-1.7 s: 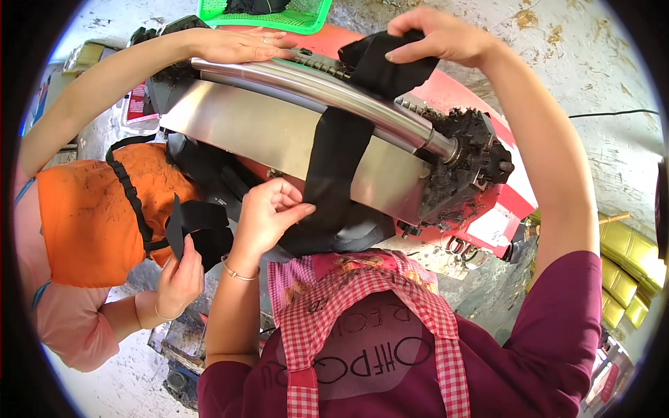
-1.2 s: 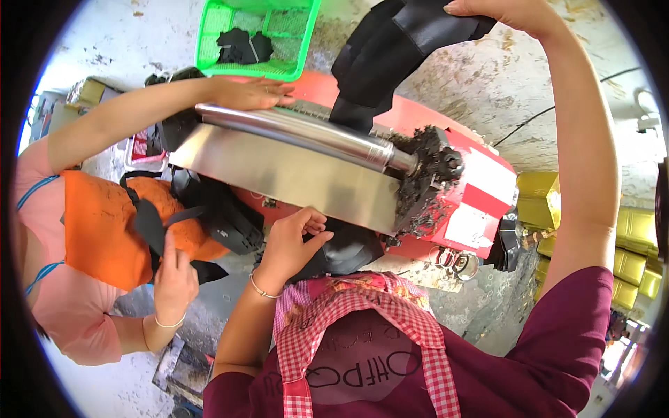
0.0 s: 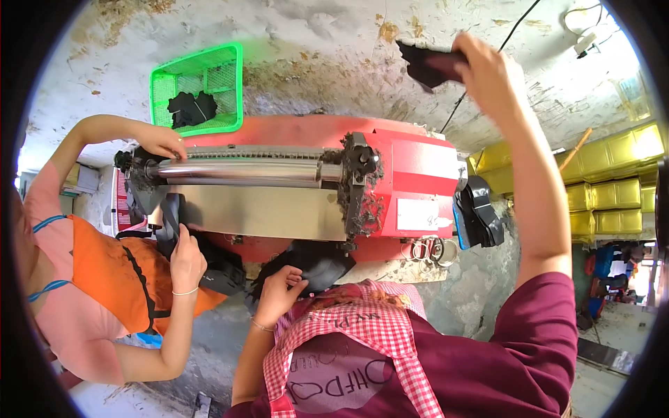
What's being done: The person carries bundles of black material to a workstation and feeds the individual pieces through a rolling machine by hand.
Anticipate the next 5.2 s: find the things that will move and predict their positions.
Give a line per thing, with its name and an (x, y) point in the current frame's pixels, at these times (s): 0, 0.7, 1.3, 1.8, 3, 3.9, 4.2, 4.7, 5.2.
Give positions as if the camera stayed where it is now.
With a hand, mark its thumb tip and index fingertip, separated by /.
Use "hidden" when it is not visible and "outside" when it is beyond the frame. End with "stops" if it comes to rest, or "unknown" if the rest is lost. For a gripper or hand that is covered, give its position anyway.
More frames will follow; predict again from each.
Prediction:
bunch of black material pieces: (431, 65) (410, 183) stops
black material piece: hidden hidden hidden hidden hidden (287, 241) (287, 218) (277, 184) hidden
left hand: (306, 283)/(299, 274) (314, 287)/(306, 276) (311, 286)/(303, 277) (312, 285)/(304, 276) (300, 273)/(290, 259) (280, 251)/(271, 238) (284, 218)/(266, 208) (298, 271)/(290, 259) (282, 255)/(269, 242)
right hand: (459, 60)/(459, 47) (387, 218)/(396, 181) (353, 155)/(362, 151) (251, 193)/(260, 123) (280, 152)/(308, 123) (291, 150)/(289, 158) (288, 158)/(285, 163) (279, 96)/(282, 99) unknown

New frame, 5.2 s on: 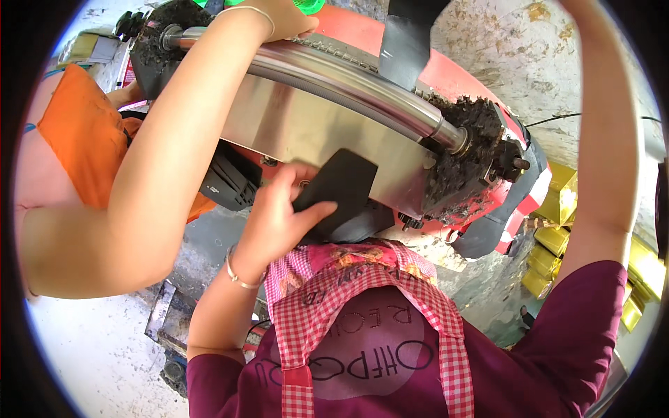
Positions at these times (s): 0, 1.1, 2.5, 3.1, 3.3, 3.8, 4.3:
black material piece: (337, 190) (386, 48) hidden hidden hidden hidden hidden
black material piece: hidden hidden hidden (328, 189) (344, 156) (368, 76) (399, 30)
left hand: (322, 209)/(306, 185) (321, 191)/(308, 161) (328, 253)/(318, 241) (323, 176)/(309, 155) (339, 154)/(315, 129) (333, 219)/(324, 203) (317, 226)/(311, 185)

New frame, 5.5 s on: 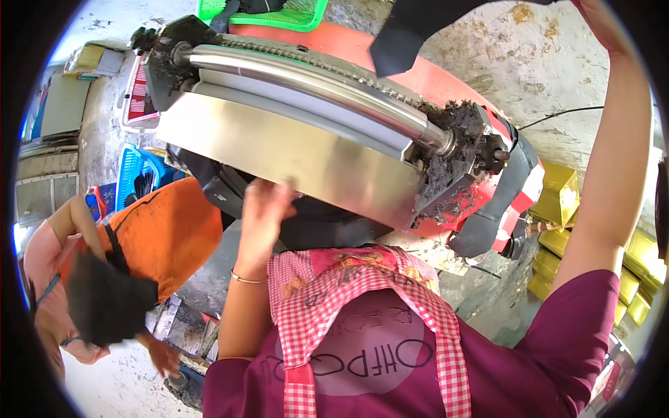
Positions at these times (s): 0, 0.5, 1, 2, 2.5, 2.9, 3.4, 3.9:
black material piece: hidden (485, 6) (532, 48) (570, 131) (510, 195) (502, 196) stops
left hand: (286, 180)/(281, 171) (164, 161)/(186, 124) (210, 173)/(222, 151) (279, 225)/(281, 237) (260, 229)/(261, 242) (168, 170)/(172, 169) (315, 242)/(315, 227) (345, 239)/(329, 215)

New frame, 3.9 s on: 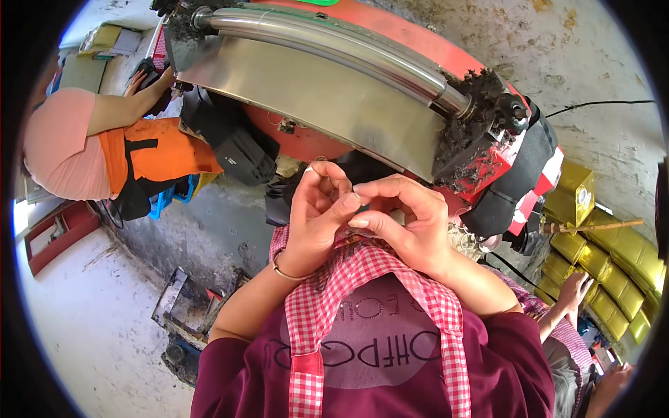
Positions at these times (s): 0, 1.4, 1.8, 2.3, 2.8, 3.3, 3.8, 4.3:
black material piece: hidden hidden hidden (353, 167) (355, 106) (416, 4) (533, 10) (525, 168)
left hand: (356, 198)/(342, 173) (270, 234)/(268, 224) (353, 193)/(351, 184) (334, 176)/(326, 160) (336, 153)/(321, 126) (345, 198)/(349, 185) (342, 198)/(352, 186) (339, 192)/(350, 182)
right hand: (354, 220)/(357, 194) (444, 259)/(445, 227) (483, 160)/(471, 126) (444, 24)/(430, 27) (401, 41)/(398, 47) unknown

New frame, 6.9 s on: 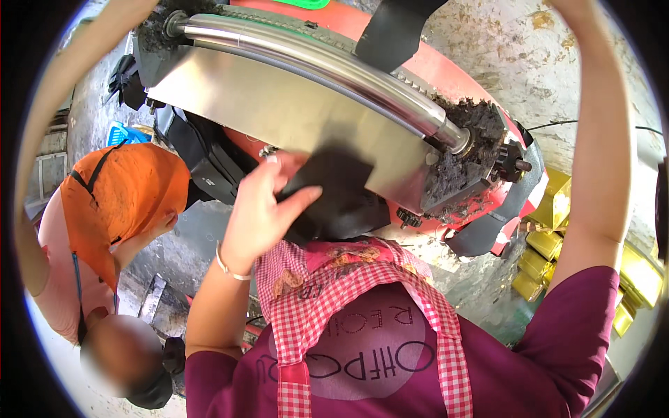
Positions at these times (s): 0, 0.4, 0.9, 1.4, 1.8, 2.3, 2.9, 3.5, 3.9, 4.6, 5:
black material piece: (329, 188) (331, 123) (368, 35) hidden hidden hidden hidden hidden hidden hidden hidden
black material piece: hidden hidden hidden (344, 140) (341, 104) hidden hidden hidden hidden hidden hidden
black material piece: hidden hidden hidden hidden hidden (338, 174) (349, 114) (539, 54) (571, 156) (507, 209) (507, 209)
black material piece: hidden hidden hidden hidden hidden hidden hidden hidden hidden (340, 219) (348, 144)
left hand: (316, 192)/(309, 163) (316, 165)/(298, 139) (330, 222)/(330, 213) (338, 136)/(311, 114) (331, 213)/(320, 190) (323, 166)/(309, 142) (336, 221)/(325, 202) (328, 210)/(324, 203) (325, 207)/(320, 201) (320, 210)/(330, 190) (344, 135)/(319, 108)
right hand: outside (381, 65)/(380, 60) outside (387, 64)/(378, 62) (410, 3)/(407, 4) unknown

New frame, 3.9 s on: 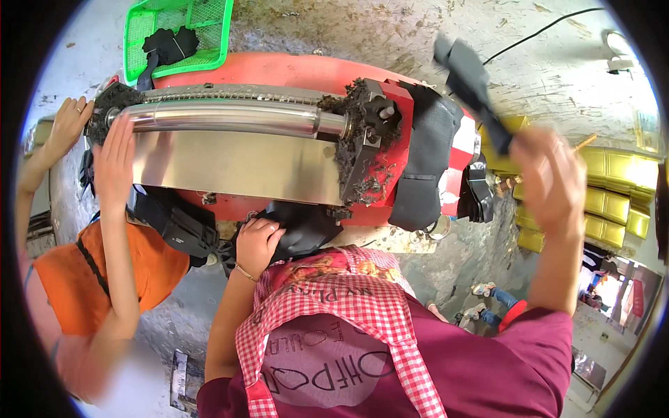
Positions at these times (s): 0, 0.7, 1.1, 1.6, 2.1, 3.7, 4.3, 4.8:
black material piece: (470, 84) (417, 165) stops
black material piece: hidden (282, 234) (270, 168) (267, 131) hidden hidden hidden hidden
black material piece: hidden hidden hidden hidden hidden (276, 200) (265, 130) (284, 63)
left hand: (283, 231)/(278, 228) (263, 231)/(265, 211) (264, 162)/(239, 146) (300, 235)/(288, 221) (262, 219)/(251, 193) (261, 212)/(248, 187) (294, 236)/(282, 219) (267, 212)/(253, 191)
right hand: (518, 148)/(515, 132) (380, 102)/(367, 89) (283, 101)/(284, 102) (286, 7)/outside unknown

